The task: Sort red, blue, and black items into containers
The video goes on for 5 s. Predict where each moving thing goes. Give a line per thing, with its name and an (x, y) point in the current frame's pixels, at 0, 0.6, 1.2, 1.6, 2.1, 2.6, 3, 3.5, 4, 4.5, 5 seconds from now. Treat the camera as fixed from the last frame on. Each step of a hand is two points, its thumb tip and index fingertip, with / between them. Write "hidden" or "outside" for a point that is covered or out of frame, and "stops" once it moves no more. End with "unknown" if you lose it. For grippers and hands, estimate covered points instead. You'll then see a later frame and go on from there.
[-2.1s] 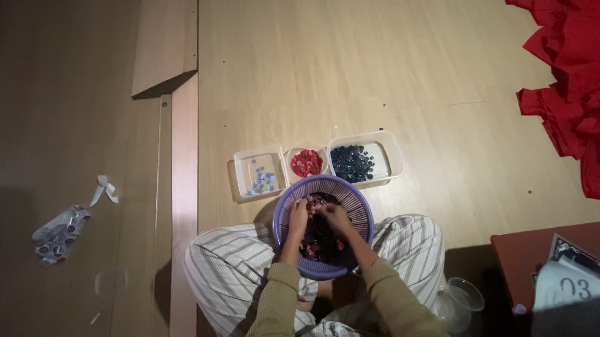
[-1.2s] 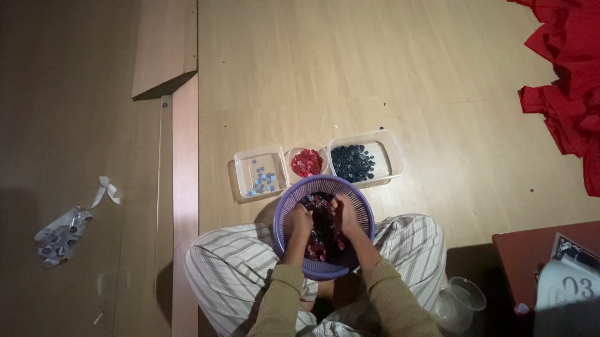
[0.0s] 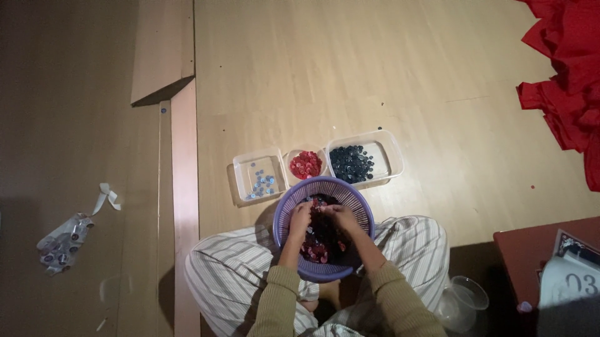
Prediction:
small bunch of red buttons: (311, 208) (311, 209) (315, 205) (312, 206) (310, 206) (311, 207) (305, 159) (302, 159) (291, 157) (294, 159) hidden
left hand: (310, 201)/(314, 205) (306, 201)/(314, 211) (317, 202)/(321, 211) (310, 199)/(315, 201) (304, 197)/(310, 204) (306, 200)/(312, 203) (304, 155)/(311, 165) (301, 150)/(303, 150) (284, 155)/(285, 148) (285, 154)/(288, 149) (311, 223)/(304, 205)
right hand: (324, 209)/(321, 211) (324, 206)/(319, 212) (324, 207)/(322, 208) (327, 203)/(323, 206) (341, 199)/(338, 206) (338, 195)/(332, 201) (334, 198)/(332, 207) (327, 178)/(324, 185) (307, 138)/(300, 139) (308, 145)/(306, 136) (333, 216)/(335, 213)

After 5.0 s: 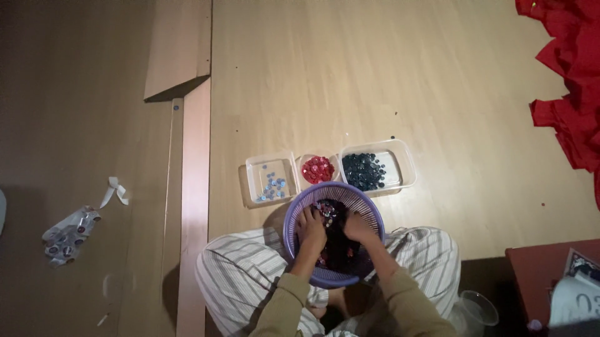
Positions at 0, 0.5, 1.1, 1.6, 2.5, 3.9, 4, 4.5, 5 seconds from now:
left hand: (321, 228)/(315, 210) (325, 228)/(321, 236) (310, 212)/(313, 208) (320, 216)/(320, 211) (320, 219)/(318, 218) (326, 219)/(329, 214) (327, 220)/(331, 215) (329, 221)/(331, 215) (316, 211)/(317, 213)
right hand: (343, 222)/(345, 220) (335, 238)/(332, 244) (345, 221)/(339, 223) (341, 217)/(337, 209) (341, 229)/(344, 220) (332, 222)/(331, 220) (333, 221)/(332, 220) (336, 219)/(333, 218) (338, 220)/(345, 221)

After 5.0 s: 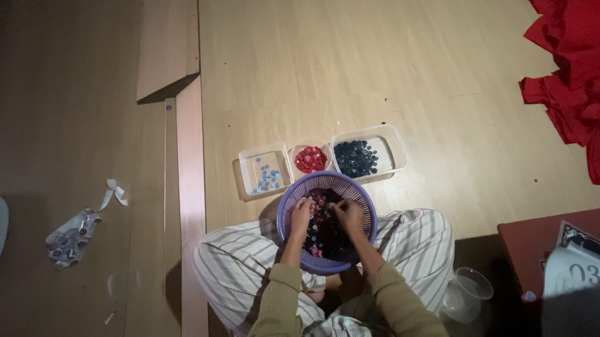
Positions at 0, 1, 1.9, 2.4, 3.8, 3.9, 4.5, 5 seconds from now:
left hand: (309, 198)/(311, 201) (315, 222)/(318, 215) (321, 205)/(322, 208) (320, 203)/(321, 208) (317, 210)/(314, 210) (314, 206)/(312, 208) (309, 193)/(315, 207) (322, 199)/(322, 204)
right hand: (331, 206)/(339, 207) (333, 205)/(330, 206) (327, 205)/(324, 204) (327, 204)/(324, 205) (337, 198)/(335, 205) (332, 202)/(335, 206) (324, 207)/(326, 209) (325, 206)/(324, 208)

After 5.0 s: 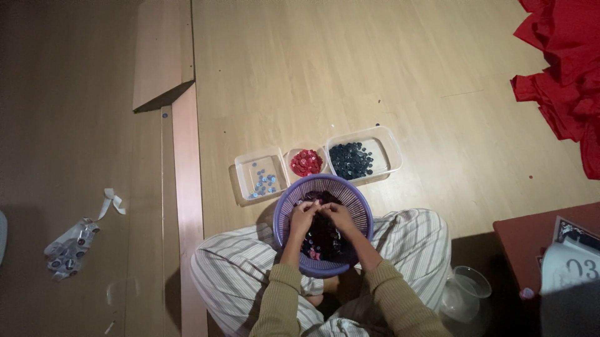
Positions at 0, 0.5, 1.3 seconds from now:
left hand: (318, 202)/(318, 207) (316, 199)/(319, 205) (308, 198)/(306, 204)
right hand: (321, 209)/(320, 210) (327, 203)/(322, 208) (315, 224)/(316, 219)

